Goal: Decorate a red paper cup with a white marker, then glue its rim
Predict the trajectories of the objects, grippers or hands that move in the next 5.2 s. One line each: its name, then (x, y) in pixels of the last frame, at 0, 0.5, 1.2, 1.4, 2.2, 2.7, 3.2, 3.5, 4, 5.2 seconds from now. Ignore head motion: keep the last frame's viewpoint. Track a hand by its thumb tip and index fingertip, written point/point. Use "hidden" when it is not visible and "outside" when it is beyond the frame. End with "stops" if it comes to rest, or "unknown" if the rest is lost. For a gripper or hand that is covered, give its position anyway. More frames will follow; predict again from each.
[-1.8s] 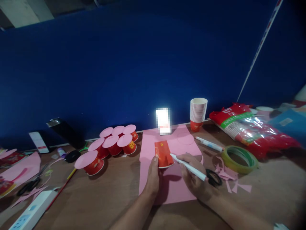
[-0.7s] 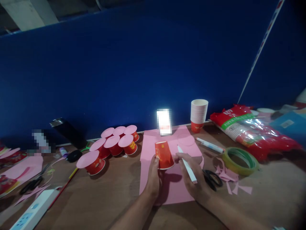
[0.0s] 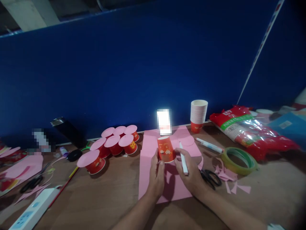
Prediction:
red paper cup: (166, 150) (169, 150) (170, 152) (172, 150) (174, 152) (171, 152) (165, 155) (165, 154) (166, 152) (149, 150)
white marker: (183, 159) (185, 159) (187, 161) (190, 160) (189, 157) (188, 157) (184, 162) (183, 161) (185, 158) (188, 156)
left hand: (162, 160)/(159, 150) (163, 162)/(156, 150) (169, 168)/(158, 154) (170, 172)/(163, 158) (168, 173)/(168, 162) (162, 166)/(160, 156) (163, 162)/(157, 153) (167, 167)/(159, 153) (175, 171)/(160, 151) (154, 152)/(147, 145)
right hand: (176, 160)/(175, 150) (180, 158)/(178, 149) (180, 155)/(176, 150) (180, 154)/(177, 148) (180, 152)/(177, 148) (178, 153)/(175, 149) (174, 161)/(173, 152) (174, 162)/(173, 151) (176, 158)/(177, 149) (182, 154)/(179, 149)

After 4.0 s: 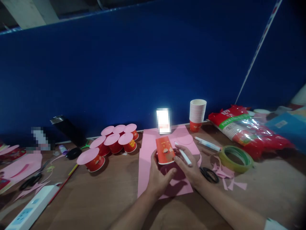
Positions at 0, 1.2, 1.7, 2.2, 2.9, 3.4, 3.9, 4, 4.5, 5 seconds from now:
red paper cup: (165, 150) (149, 149) (142, 159) (158, 164) (159, 167) (159, 166) (162, 163) stops
white marker: (184, 156) (187, 154) (174, 162) (175, 150) (177, 150) (191, 141) (196, 145) (197, 145) (192, 153) (195, 150)
left hand: (174, 168)/(159, 149) (153, 150)/(147, 144) (146, 160)/(138, 154) (161, 168)/(154, 154) (165, 173)/(152, 153) (166, 174)/(150, 152) (156, 172)/(145, 154) (155, 172)/(144, 154) (184, 179)/(182, 171) (191, 159)/(183, 154)
right hand: (175, 156)/(176, 147) (181, 151)/(178, 147) (170, 170)/(166, 154) (177, 159)/(168, 152) (175, 161)/(171, 155) (193, 146)/(194, 139) unknown

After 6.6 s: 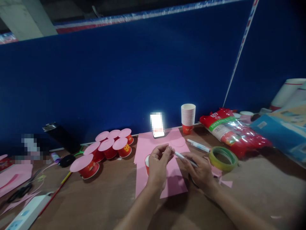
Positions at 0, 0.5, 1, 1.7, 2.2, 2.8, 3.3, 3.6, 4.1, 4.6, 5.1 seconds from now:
white marker: (184, 158) (184, 159) (185, 162) (193, 150) (192, 152) (193, 155) (194, 157) stops
white and light blue glue tube: (201, 146) (201, 146) (201, 146) (201, 146) (201, 146) (201, 146) (192, 144) (189, 144) (165, 177) (168, 180) (166, 180)
left hand: (170, 147)/(168, 146) (172, 149)/(170, 148) (173, 150)/(171, 150) (186, 162)/(182, 154) (196, 196)/(198, 179) (176, 193)/(180, 190) (177, 194)/(181, 192) (177, 194)/(180, 190) (171, 182)/(172, 176) (174, 183)/(177, 180) (175, 184)/(178, 185)
right hand: (184, 159)/(180, 156) (183, 158)/(179, 158) (183, 160)/(180, 161) (195, 151)/(196, 149) (196, 154)/(195, 153) (190, 152)/(190, 148) (200, 145)/(200, 147) (193, 146)/(193, 143) (168, 181)/(164, 177) (166, 164)/(162, 167) (168, 173)/(161, 174)

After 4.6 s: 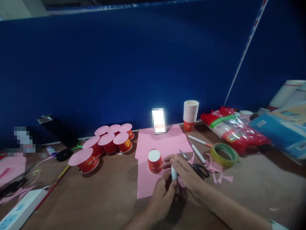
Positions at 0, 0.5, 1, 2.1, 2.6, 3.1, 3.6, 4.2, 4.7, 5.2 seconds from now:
white and light blue glue tube: (174, 174) (172, 175) (173, 177) (174, 179) (171, 177) (159, 186) (164, 184) (168, 186) (168, 185) (168, 183)
left hand: (178, 178)/(180, 175) (179, 178)/(181, 179) (178, 179)/(180, 185) (181, 180)/(181, 185) (176, 177)/(179, 181) (157, 186)/(162, 173) (162, 182)/(170, 172) (164, 182)/(174, 173) (165, 178)/(177, 172) (166, 176)/(178, 170)
right hand: (170, 158)/(166, 161) (171, 167)/(164, 168) (181, 152)/(176, 158) (202, 148)/(197, 148) (191, 146)/(187, 140) (171, 189)/(168, 193) (167, 193)/(159, 187) (167, 190)/(160, 184) (170, 189)/(161, 178) (170, 187)/(162, 176)

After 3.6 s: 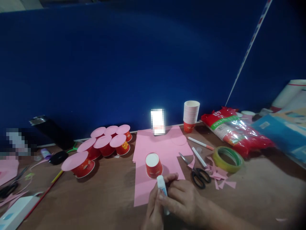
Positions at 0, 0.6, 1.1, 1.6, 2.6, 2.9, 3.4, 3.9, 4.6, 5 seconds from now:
red paper cup: (153, 165) (153, 165) (153, 165) (153, 165) (153, 165) (153, 165) (153, 166) (154, 164) (164, 171) (165, 171)
white and light blue glue tube: (163, 193) (167, 195) (167, 194) (167, 192) (167, 191) (182, 175) (182, 166) (189, 155) (186, 159) (184, 162)
left hand: (160, 190)/(169, 178) (163, 189)/(173, 179) (164, 185)/(177, 178) (165, 183)/(178, 176) (163, 183)/(175, 174) (168, 191)/(175, 178) (158, 169)/(141, 156) (159, 167)/(147, 156) (168, 179)/(161, 160) (169, 180)/(161, 160)
right hand: (166, 203)/(157, 197) (166, 199)/(158, 193) (169, 197)/(159, 186) (169, 195)/(161, 184) (171, 195)/(162, 182) (181, 183)/(175, 167) (182, 168)/(177, 160) (192, 152)/(186, 160) (185, 160)/(183, 163) (183, 164)/(179, 162)

